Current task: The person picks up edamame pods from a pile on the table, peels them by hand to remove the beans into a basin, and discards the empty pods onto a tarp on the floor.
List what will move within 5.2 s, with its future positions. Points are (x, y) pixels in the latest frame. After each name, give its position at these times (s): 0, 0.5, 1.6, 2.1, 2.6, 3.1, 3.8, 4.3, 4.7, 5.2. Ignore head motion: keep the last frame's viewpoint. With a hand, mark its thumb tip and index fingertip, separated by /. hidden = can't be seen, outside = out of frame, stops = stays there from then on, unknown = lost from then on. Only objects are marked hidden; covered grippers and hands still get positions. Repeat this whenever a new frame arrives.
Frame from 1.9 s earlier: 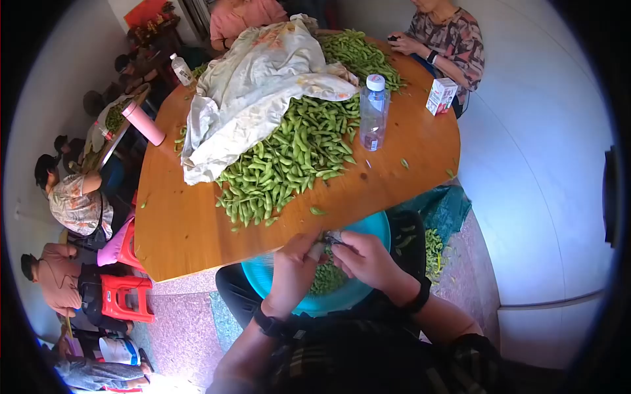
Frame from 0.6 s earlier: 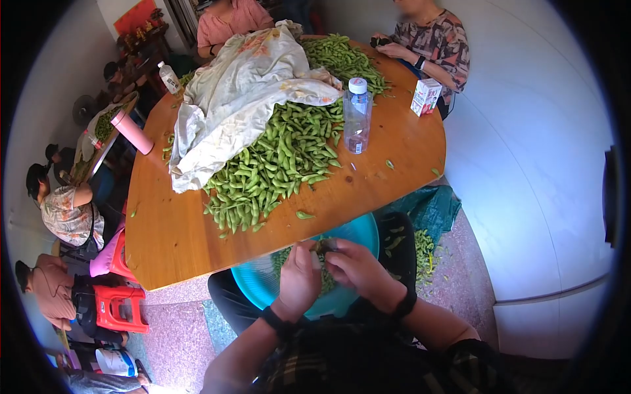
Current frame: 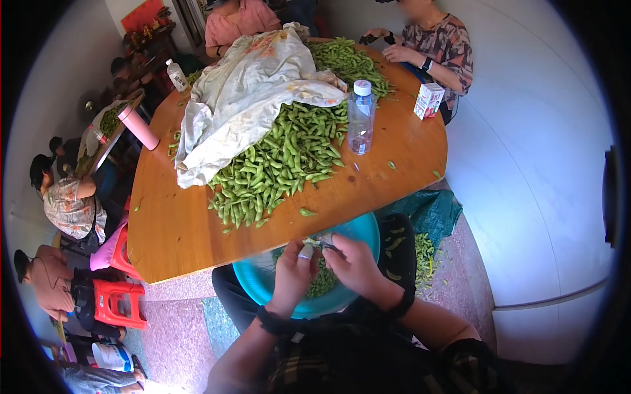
green edamame pod: (314, 242) (317, 241) (317, 247) (320, 246) (371, 222) hidden hidden hidden hidden hidden
green edamame pod: hidden hidden hidden hidden hidden (256, 217) (312, 246) (314, 235) (309, 246) hidden
left hand: (311, 249)/(311, 246) (307, 246)/(309, 243) (312, 257)/(313, 246) (317, 253)/(320, 246) (296, 271)/(298, 264) (271, 228)/(270, 221) (306, 248)/(310, 238) (308, 245)/(309, 230) (304, 249)/(309, 239) (317, 306)/(319, 301)
right hand: (326, 249)/(324, 248) (327, 253)/(321, 252) (329, 252)/(327, 255) (330, 252)/(325, 253) (382, 228)/(378, 232) (392, 248)/(385, 243) (323, 257)/(324, 262) (322, 245)/(322, 244) (321, 257)/(317, 252) (424, 252)/(426, 252)

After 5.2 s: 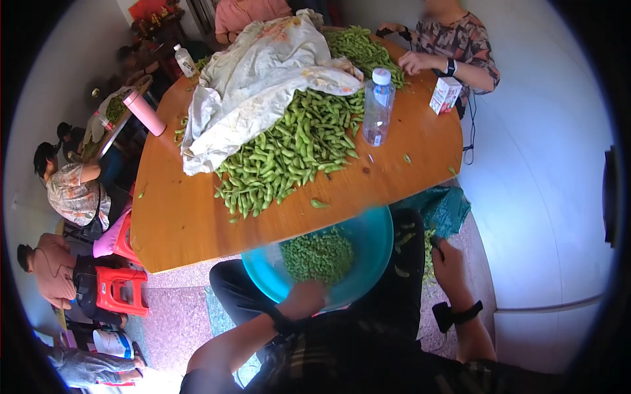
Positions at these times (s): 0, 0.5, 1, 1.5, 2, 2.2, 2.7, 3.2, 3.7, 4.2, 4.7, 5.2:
green edamame pod: hidden (252, 199) (300, 210) (314, 238) (317, 244) (319, 250) (322, 247) (312, 252) (354, 247) hidden hidden hidden
green edamame pod: hidden hidden hidden hidden hidden hidden hidden hidden hidden (283, 189) (331, 235) (331, 246)
left hand: (324, 301)/(325, 295) (271, 212)/(266, 208) (300, 223)/(297, 215) (317, 250)/(314, 229) (314, 257)/(318, 242) (310, 255)/(317, 241) (317, 249)/(317, 246) (304, 249)/(314, 249) (316, 269)/(323, 263) (296, 202)/(291, 194) (328, 244)/(328, 229) (326, 254)/(326, 239)
right hand: (435, 251)/(437, 251) (395, 249)/(392, 240) (330, 224)/(329, 227) (326, 249)/(329, 258) (332, 251)/(326, 254) (336, 252)/(327, 256) (329, 255)/(328, 256) (325, 260)/(328, 262) (367, 250)/(362, 245) (402, 246)/(395, 239) (343, 249)/(341, 253) (338, 256)/(330, 251)

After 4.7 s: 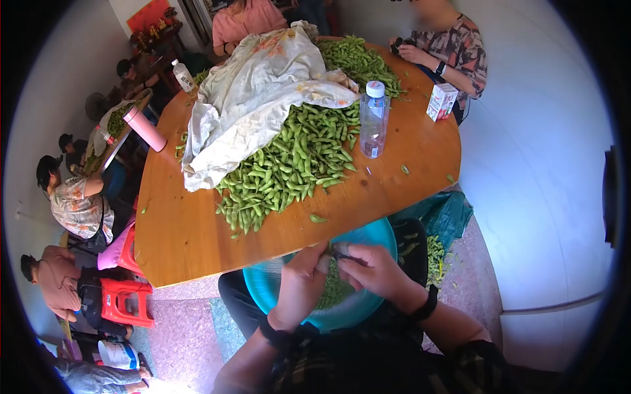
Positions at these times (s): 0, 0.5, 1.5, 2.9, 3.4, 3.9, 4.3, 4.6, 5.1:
green edamame pod: (329, 250) (330, 260) (326, 270) hidden hidden hidden hidden hidden hidden
green edamame pod: hidden hidden hidden hidden hidden (332, 255) (331, 265) (328, 271) (318, 268)
left hand: (327, 258)/(326, 244) (325, 268)/(325, 253) (323, 271)/(330, 269) (364, 222)/(367, 213) (291, 202)/(293, 192) (329, 266)/(330, 243) (325, 281)/(328, 258) (322, 279)/(327, 261) (312, 272)/(318, 262)
right hand: (341, 263)/(340, 267) (337, 270)/(329, 265) (339, 275)/(334, 274) (454, 271)/(449, 267) (415, 258)/(411, 250) (344, 266)/(342, 272) (339, 279)/(339, 284) (337, 276)/(336, 282) (335, 276)/(335, 278)

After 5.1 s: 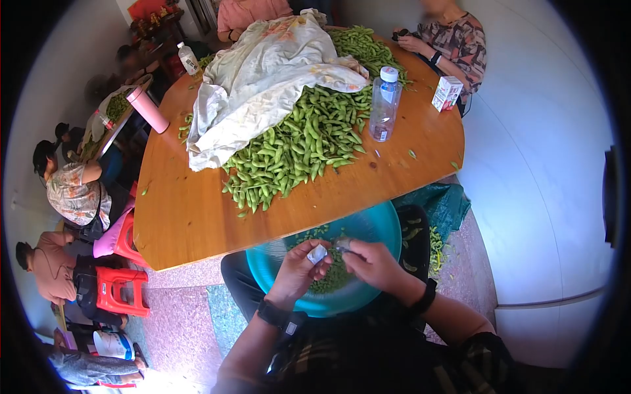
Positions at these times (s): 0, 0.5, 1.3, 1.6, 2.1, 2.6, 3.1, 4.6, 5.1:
green edamame pod: hidden hidden hidden hidden hidden hidden (263, 182) (337, 234) (335, 237)
left hand: (323, 251)/(328, 241) (324, 251)/(326, 236) (324, 259)/(326, 235) (329, 246)/(338, 237) (332, 245)/(337, 240) (328, 249)/(335, 246) (274, 195)/(274, 182) (333, 245)/(335, 222) (328, 245)/(335, 229)
right hand: (347, 255)/(346, 257) (340, 253)/(342, 259) (339, 253)/(338, 255) (343, 250)/(346, 256) (348, 240)/(343, 241) (345, 244)/(338, 241) (456, 229)/(452, 220) (344, 248)/(343, 249) (347, 243)/(346, 246)

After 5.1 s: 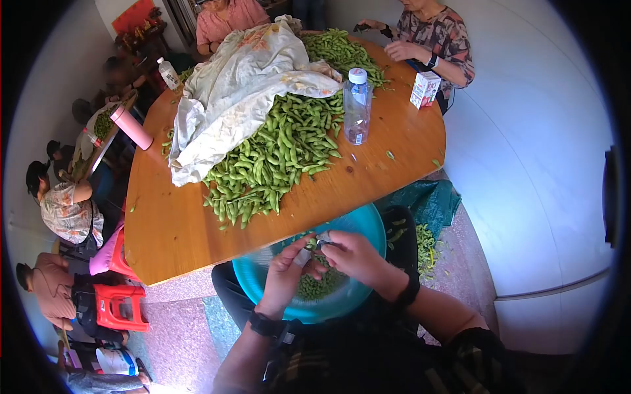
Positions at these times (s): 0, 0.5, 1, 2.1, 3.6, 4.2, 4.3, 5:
green edamame pod: (313, 244) (315, 253) (307, 249) (316, 249) (317, 250) (316, 246) (316, 247) (391, 209)
left hand: (306, 253)/(313, 237) (311, 253)/(315, 244) (302, 249)/(311, 240) (312, 259)/(317, 250) (318, 257)/(322, 245) (318, 252)/(322, 239) (317, 253)/(321, 239) (300, 263)/(300, 254)
right hand: (325, 250)/(324, 253) (320, 263)/(320, 260) (319, 255)/(315, 251) (328, 254)/(324, 254) (324, 268)/(328, 255) (322, 257)/(326, 251) (322, 255)/(327, 250) (390, 212)/(396, 212)

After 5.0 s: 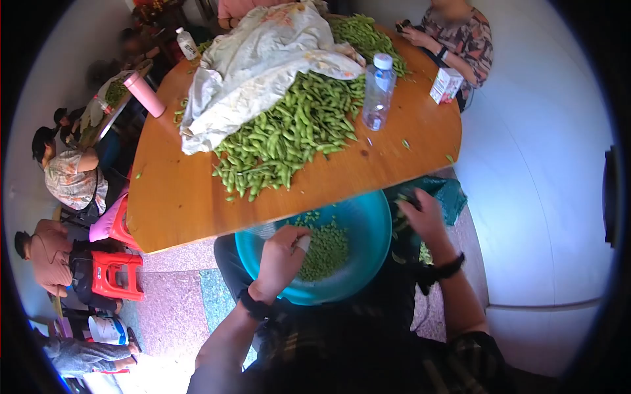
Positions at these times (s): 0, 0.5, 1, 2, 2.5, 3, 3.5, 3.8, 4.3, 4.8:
green edamame pod: hidden (278, 168) (303, 201) (313, 219) (311, 224) hidden hidden hidden hidden hidden
green edamame pod: hidden hidden hidden hidden hidden (276, 182) (301, 186) (313, 208) (316, 214) (309, 218)
left hand: (305, 242)/(307, 233) (288, 178)/(281, 177) (301, 206)/(303, 189) (306, 225)/(306, 205) (305, 224)/(313, 217) (293, 197)/(290, 190) (305, 193)/(304, 188) (311, 218)/(313, 200) (306, 225)/(311, 202) (309, 225)/(310, 211)
right hand: (401, 201)/(406, 202) (365, 207)/(359, 194) (313, 209)/(319, 219) (318, 226)/(316, 228) (322, 234)/(320, 231) (428, 223)/(431, 223) (336, 195)/(331, 199) (321, 216)/(326, 225) (323, 224)/(324, 230) (318, 228)/(317, 226)

